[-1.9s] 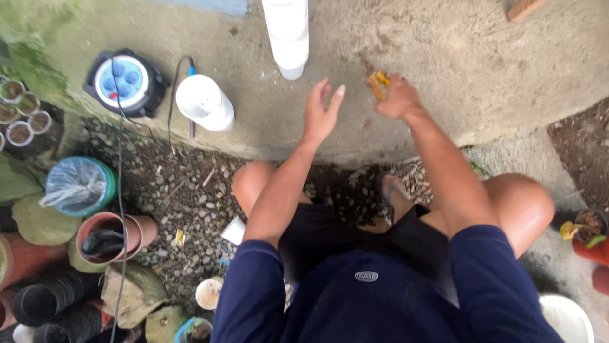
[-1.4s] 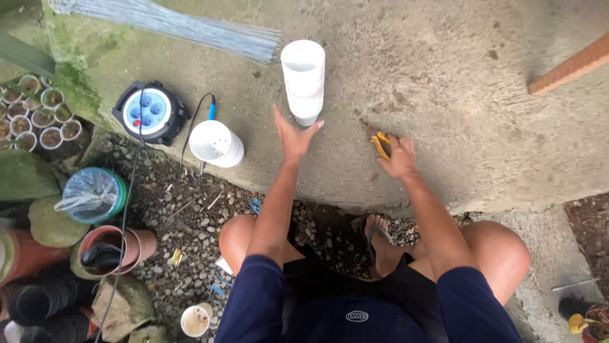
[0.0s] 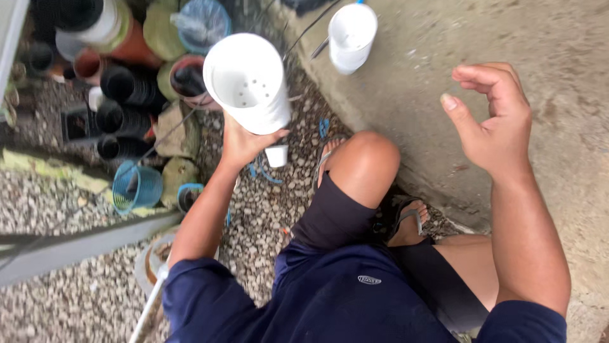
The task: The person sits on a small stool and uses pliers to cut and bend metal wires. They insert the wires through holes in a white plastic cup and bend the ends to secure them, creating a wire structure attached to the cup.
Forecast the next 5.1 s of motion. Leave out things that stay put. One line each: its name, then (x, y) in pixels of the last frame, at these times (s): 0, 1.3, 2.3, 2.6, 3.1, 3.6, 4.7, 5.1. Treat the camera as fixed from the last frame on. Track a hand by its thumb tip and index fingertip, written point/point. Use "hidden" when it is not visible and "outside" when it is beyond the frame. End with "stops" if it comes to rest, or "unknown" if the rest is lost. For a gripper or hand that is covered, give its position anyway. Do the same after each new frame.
tall stack of white plastic cups: (250, 86) (262, 170) stops
left hand: (284, 133)/(249, 91) (254, 168)/(226, 152) (292, 83)/(289, 64) (332, 50)/(332, 30) (308, 65)/(307, 49) (309, 68)/(307, 51) (346, 75)/(349, 57) (511, 39)/outside
right hand: (447, 95)/(463, 75) (415, 28)/outside (414, 22)/(436, 7) (412, 31)/(424, 23) (412, 31)/(423, 24) (408, 31)/(421, 26) outside outside

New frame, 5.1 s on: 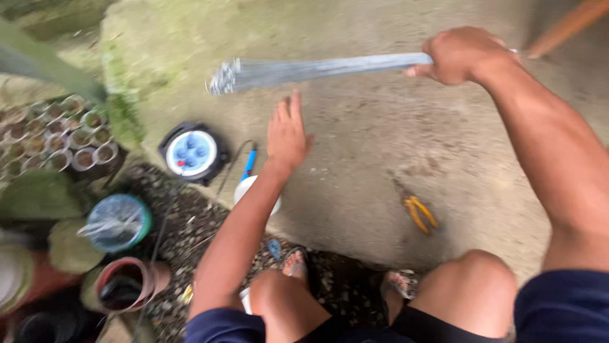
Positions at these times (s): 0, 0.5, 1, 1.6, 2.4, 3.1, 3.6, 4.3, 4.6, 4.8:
bundle of metal wire hangers: (328, 67) (424, 114) (374, 112) (326, 175) (268, 162) (259, 162) (275, 162) stops
white plastic cup with holes: (253, 193) (253, 193) (253, 193) (253, 193) (253, 193) (223, 208) (284, 211) (343, 220) (348, 182) (339, 170)
left hand: (312, 136)/(294, 90) (335, 129)/(334, 120) (374, 136)/(360, 152) (343, 196)/(343, 196) (222, 211)/(203, 205) (205, 208)/(198, 208) (254, 206)/(253, 202) (299, 200)/(305, 203) (277, 186)/(273, 180) (277, 187)/(272, 181)
right hand: (408, 76)/(432, 68) (560, 116)/(592, 98) (546, 165)/outside (321, 232)/(324, 221) (264, 172)/(273, 163) (284, 202)/(287, 192) (310, 233)/(307, 193) (329, 246)/(331, 199) (330, 201)/(349, 177) (324, 188)/(343, 168)

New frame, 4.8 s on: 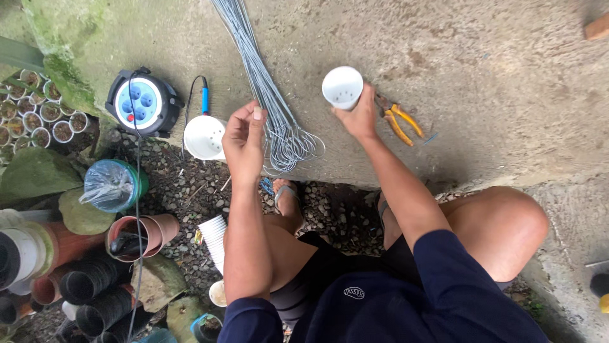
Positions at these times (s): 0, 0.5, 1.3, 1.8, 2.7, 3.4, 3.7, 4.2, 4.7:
white plastic cup with holes: (343, 88) (336, 80) (336, 80) (336, 80) (336, 80) (336, 80) (336, 80) (336, 80) (382, 58)
three-strand wire hanger with hook: hidden hidden hidden hidden (304, 185) (409, 203) (486, 191) (281, 145) (271, 160)
left hand: (259, 113)/(255, 104) (298, 141)/(289, 125) (291, 139)/(267, 134) (272, 135)/(255, 130) (287, 155)/(293, 137) (322, 131)/(324, 128) (434, 200)/(447, 191) (277, 120)/(278, 99) (267, 146)/(269, 129)
right hand: (333, 108)/(358, 82) (340, 105)/(375, 76) (298, 140)/(306, 137) (282, 153)/(278, 137) (316, 221)/(328, 221) (562, 325)/(571, 322) (564, 185)/(581, 177) (355, 106)/(349, 79) (388, 84)/(386, 79)

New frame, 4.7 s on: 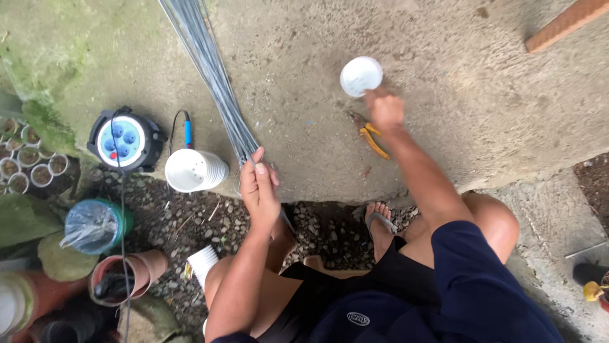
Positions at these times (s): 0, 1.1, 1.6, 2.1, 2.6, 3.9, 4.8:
white plastic cup with holes: (362, 77) (408, 102) stops
three-strand wire hanger with hook: (266, 181) (324, 144) (324, 202) (340, 223) (324, 233) (324, 234) (302, 237)
left hand: (262, 168)/(262, 151) (320, 197)/(307, 153) (300, 156)/(305, 130) (339, 202)/(344, 181) (320, 212)/(314, 201) (312, 219)/(314, 206) (298, 203)/(297, 191)
right hand: (369, 99)/(366, 94) (337, 175)/(332, 168) (346, 216)/(339, 203) (340, 229)/(344, 221) (333, 230)/(341, 230) (333, 231)/(334, 224) (332, 232)/(344, 214)

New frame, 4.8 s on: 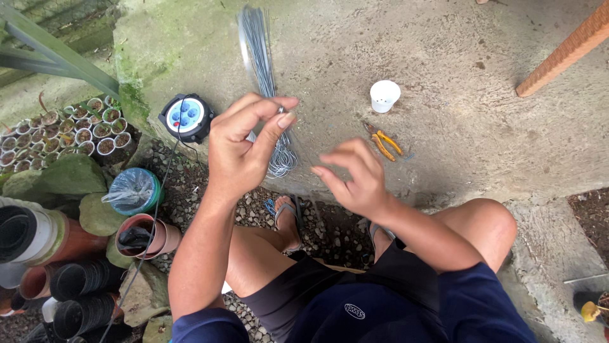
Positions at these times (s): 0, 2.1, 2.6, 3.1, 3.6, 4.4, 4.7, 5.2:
three-strand wire hanger with hook: (288, 143) (289, 49) (291, 42) (338, 95) (338, 104) (341, 135) (336, 153) (339, 165)
right hand: (315, 170)/(326, 156) (326, 174)/(324, 169) (354, 193)/(343, 186) (361, 178)/(350, 170) (342, 137)/(335, 135) (337, 108)/(334, 112) (373, 139)/(385, 131) (397, 175)/(413, 157)

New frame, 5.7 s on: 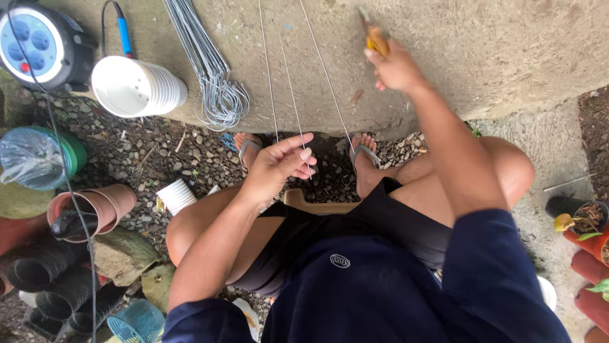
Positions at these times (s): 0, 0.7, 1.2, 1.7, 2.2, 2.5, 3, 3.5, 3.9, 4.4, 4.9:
yellow-handled pliers: (374, 38) (348, 179) (338, 183) (338, 183) (339, 184) (340, 183) (338, 182) (330, 171) (326, 166) (322, 161) (326, 160)
three-strand wire hanger with hook: (290, 84) (278, 94) (283, 103) (283, 106) (285, 105) (286, 104) (286, 102) (287, 99) stops
left hand: (304, 153)/(310, 139) (292, 164)/(298, 146) (297, 174)/(302, 152) (297, 174)/(301, 151) (300, 175)/(304, 153) (302, 174)/(305, 152) (302, 170)/(304, 151) stops
right hand: (365, 52)/(377, 51) (365, 194)/(366, 188) (356, 199)/(355, 192) (356, 199)/(355, 189) (357, 200)/(357, 189) (358, 199)/(362, 188) (357, 196)/(360, 186) (359, 169)/(354, 153) (359, 154)/(351, 137) (357, 140)/(350, 130) (356, 155)/(364, 143)

